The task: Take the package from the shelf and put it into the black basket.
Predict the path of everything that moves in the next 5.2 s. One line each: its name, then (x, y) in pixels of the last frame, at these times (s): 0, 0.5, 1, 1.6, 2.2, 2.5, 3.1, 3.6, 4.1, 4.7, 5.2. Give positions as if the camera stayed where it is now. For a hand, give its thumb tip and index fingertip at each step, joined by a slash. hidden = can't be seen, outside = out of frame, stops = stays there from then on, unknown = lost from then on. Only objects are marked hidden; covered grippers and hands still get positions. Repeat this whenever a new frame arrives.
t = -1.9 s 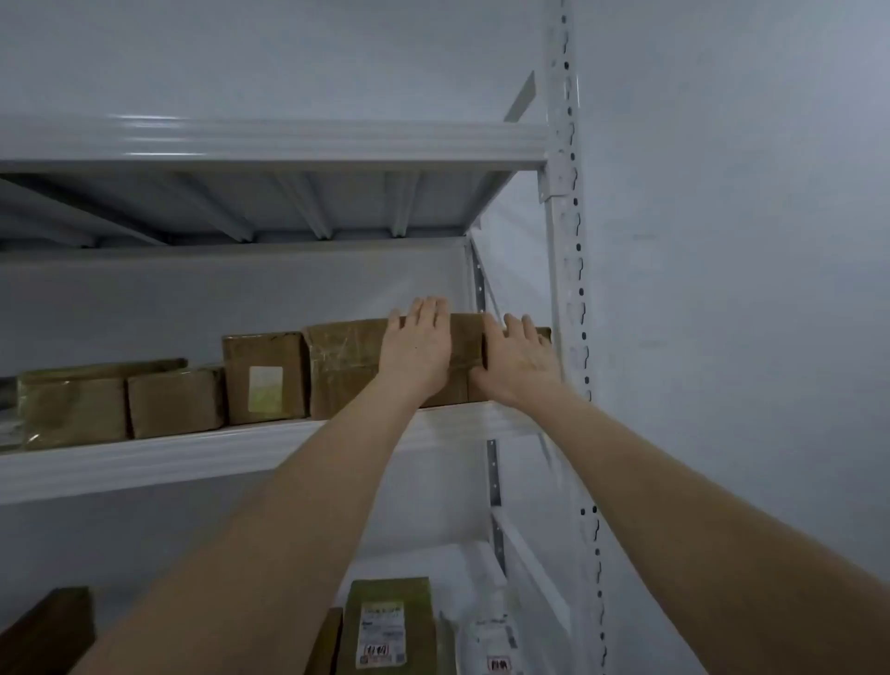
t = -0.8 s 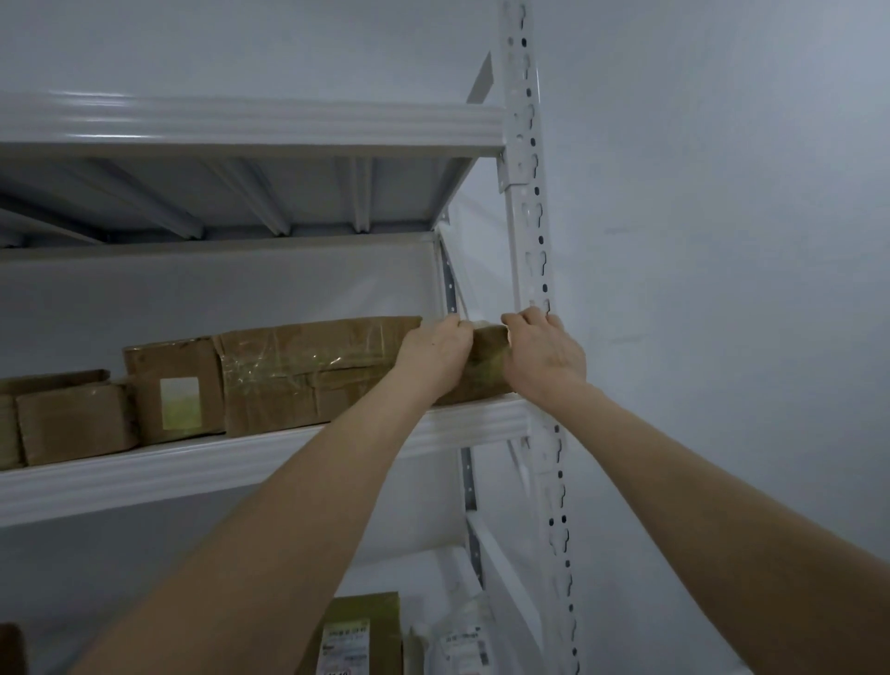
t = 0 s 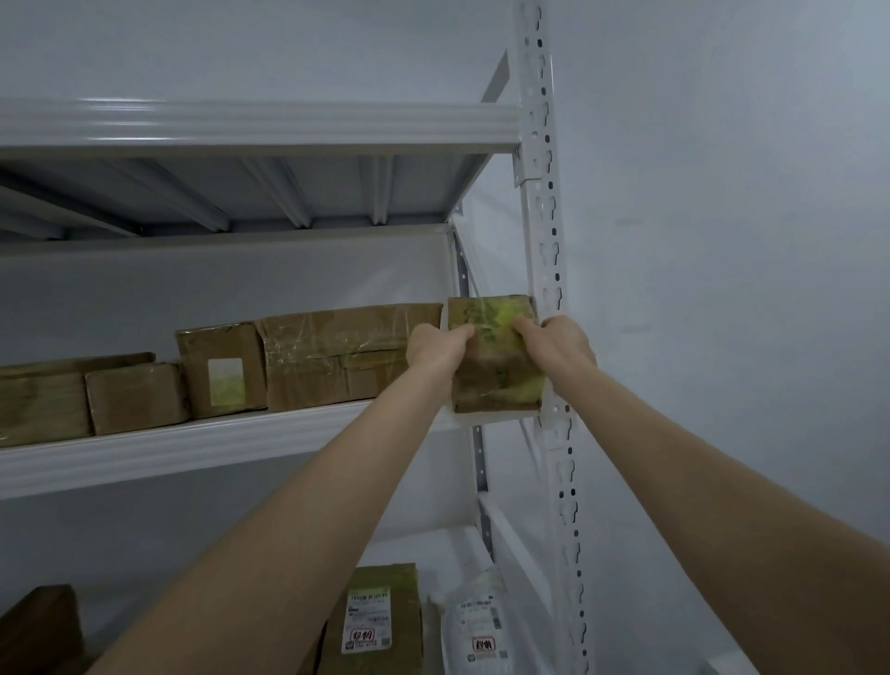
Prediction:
small taped box with yellow-white label: (495, 353) (483, 351) (456, 364) (440, 412) (468, 438) (445, 444) (427, 546) (406, 578) (346, 643) outside outside
left hand: (472, 326)/(458, 339) (455, 343)/(442, 334) (413, 333)/(412, 348) (396, 395)/(398, 404) (428, 455)/(393, 477) (452, 487)/(425, 488) (376, 530)/(373, 540) (386, 615)/(383, 552) outside/(295, 655) outside outside
right hand: (519, 314)/(527, 342) (514, 344)/(522, 336) (523, 351)/(501, 370) (480, 403)/(475, 417) (492, 457)/(493, 443) (465, 481)/(487, 459) (475, 545)/(487, 489) (450, 587)/(446, 561) (384, 672)/(390, 615) outside outside

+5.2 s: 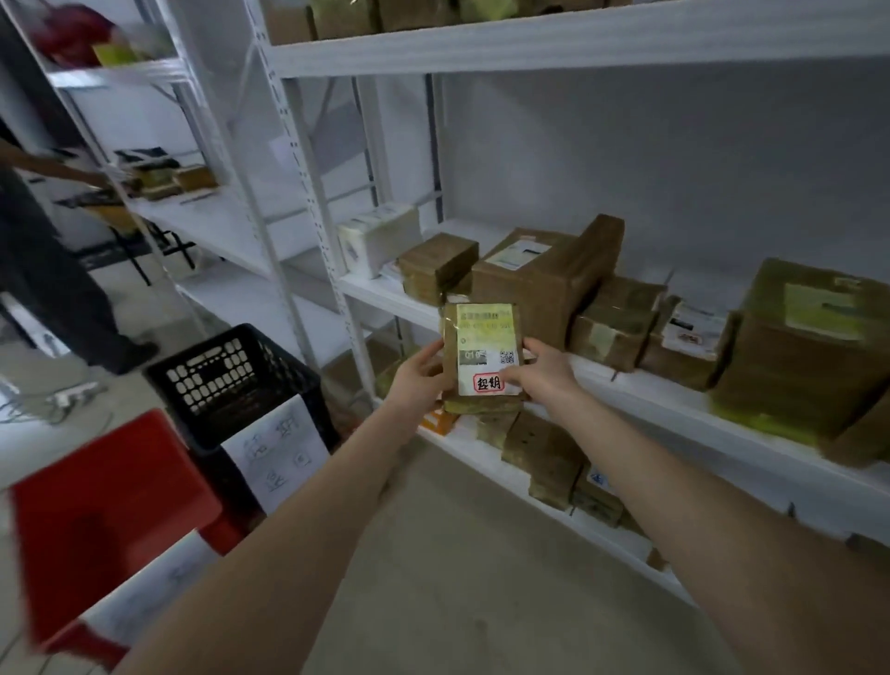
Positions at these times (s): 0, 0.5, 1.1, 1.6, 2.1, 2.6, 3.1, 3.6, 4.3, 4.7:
small taped box with yellow-white label: (484, 356) (302, 366) (219, 374) (233, 384) (249, 403) (250, 397) (243, 392) (243, 392) hidden hidden
left hand: (461, 381)/(447, 342) (278, 374)/(256, 352) (197, 371)/(178, 356) (211, 374)/(200, 366) (235, 396)/(227, 391) (237, 397)/(220, 382) (233, 369)/(233, 341) (295, 355)/(307, 320) (525, 373)/(565, 304) outside
right hand: (497, 374)/(515, 340) (309, 367)/(315, 338) (225, 359)/(228, 338) (230, 366)/(236, 354) (250, 392)/(250, 378) (254, 391)/(250, 371) (251, 360)/(253, 336) (313, 351)/(329, 321) (552, 371)/(599, 325) outside

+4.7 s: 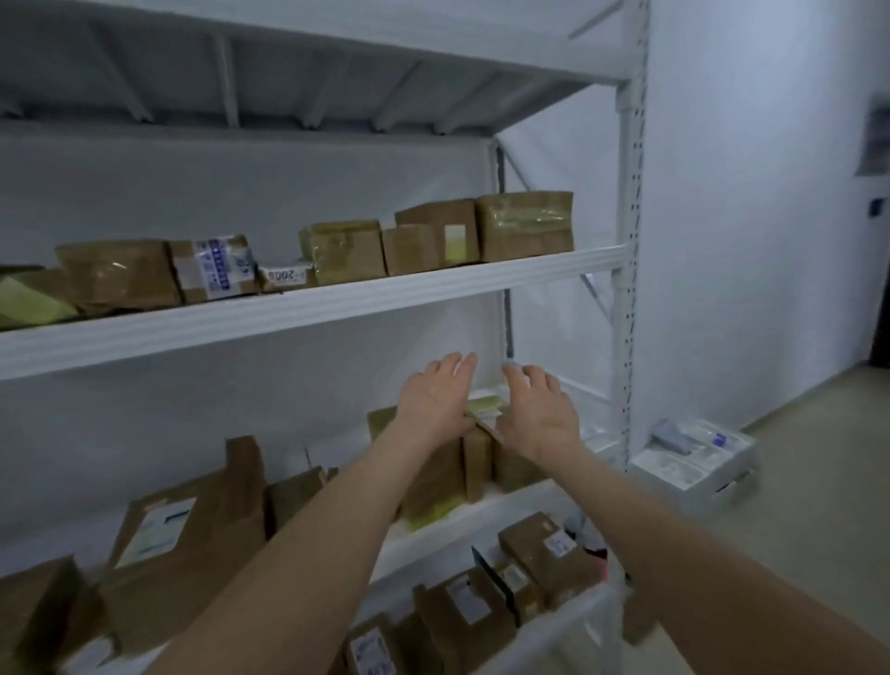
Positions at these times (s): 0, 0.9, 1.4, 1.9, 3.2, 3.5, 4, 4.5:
large wide taped cardboard box: (526, 225) (526, 225) (541, 225) (559, 214) stops
left hand: (474, 415)/(472, 346) (521, 196)/(493, 166) (526, 171)/(485, 167) (560, 179)/(509, 203) (570, 222)/(537, 179) (559, 235)/(562, 177) (548, 234)/(556, 184) (534, 231)/(531, 179)
right hand: (501, 409)/(507, 360) (559, 198)/(591, 185) (580, 175)/(580, 185) (608, 195)/(606, 199) (583, 214)/(583, 178) (575, 236)/(579, 176) (571, 233)/(574, 177) (545, 222)/(551, 175)

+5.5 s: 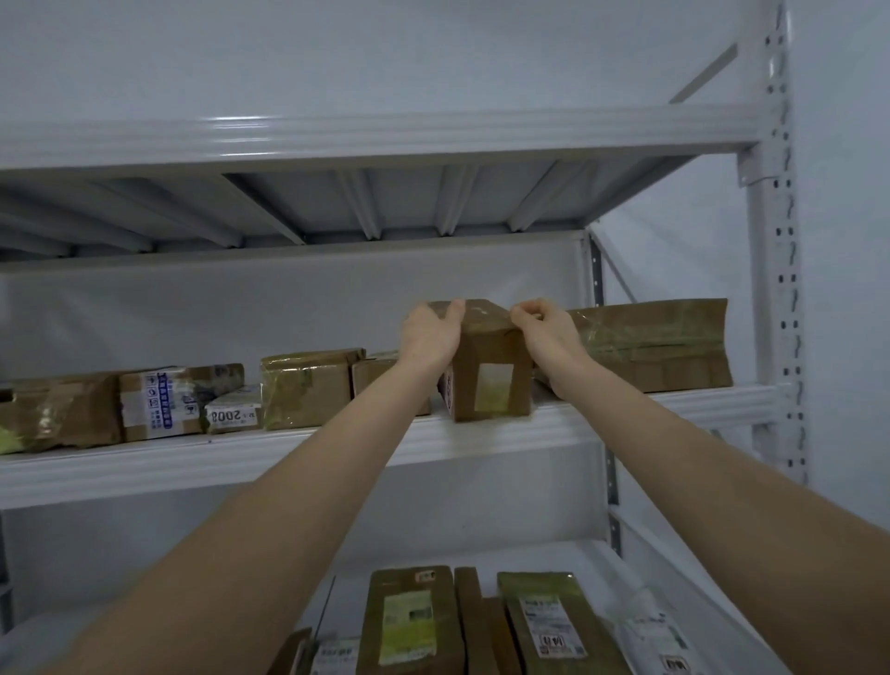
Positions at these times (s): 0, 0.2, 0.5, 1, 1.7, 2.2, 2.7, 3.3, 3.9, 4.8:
brown box with white shipping label and yellow end sticker: (485, 360) (489, 351) (508, 337) (523, 356) (517, 367) (508, 453) (401, 647) outside outside outside
left hand: (457, 296)/(424, 299) (468, 316)/(454, 327) (486, 332)/(476, 312) (501, 363)/(443, 350) (483, 376)/(472, 357) (486, 503)/(451, 441) outside/(337, 662) outside unknown
right hand: (514, 305)/(514, 310) (513, 336)/(525, 321) (542, 363)/(544, 296) (538, 350)/(563, 325) (571, 401)/(565, 347) (546, 494)/(558, 431) outside/(458, 620) outside outside outside

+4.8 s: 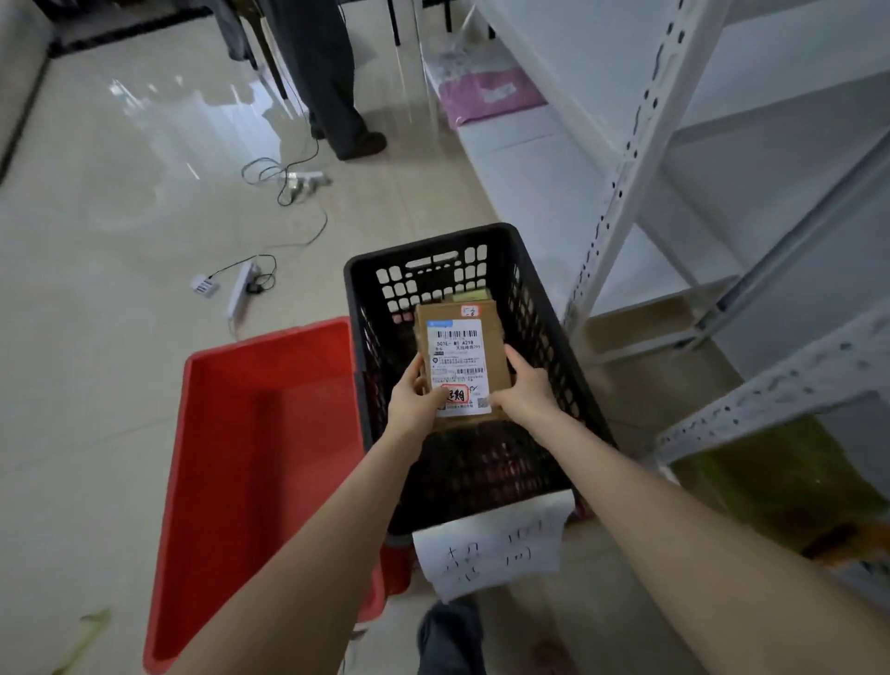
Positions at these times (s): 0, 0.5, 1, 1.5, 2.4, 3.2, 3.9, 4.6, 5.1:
brown box with white shipping label and yellow end sticker: (462, 363) (428, 338) (439, 337) (433, 331) (433, 331) hidden hidden hidden hidden
left hand: (447, 392)/(423, 352) (415, 342)/(409, 330) (428, 341)/(419, 335) (468, 366)/(459, 313) outside unknown
right hand: (485, 398)/(500, 341) (437, 350)/(449, 335) (470, 374)/(476, 335) (488, 371)/(503, 327) outside unknown

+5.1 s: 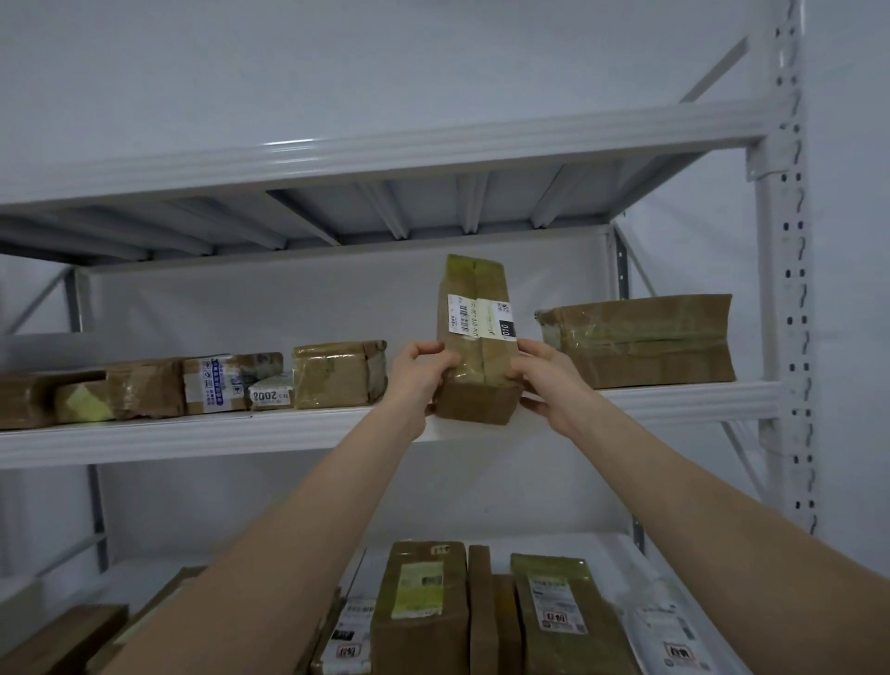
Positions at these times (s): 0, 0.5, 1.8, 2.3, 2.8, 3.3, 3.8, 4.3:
long narrow brown box with white label: (477, 340) (466, 299) (503, 367) stops
taped box with green print and yellow label: (338, 374) (338, 374) (341, 374) (367, 355) (366, 338) (371, 349) (368, 365) (370, 349)
left hand: (458, 360)/(447, 349) (440, 340)/(450, 297) (309, 328)/(309, 351) (330, 355)/(342, 340) (318, 333)/(322, 331) (313, 366)/(335, 334) (334, 346)/(318, 331) (344, 371)/(324, 314)
right hand: (506, 378)/(498, 347) (486, 343)/(494, 296) (341, 337)/(362, 346) (381, 350)/(403, 332) (412, 345)/(395, 330) (399, 350)/(403, 352) (379, 369)/(416, 340) (398, 362)/(401, 346)

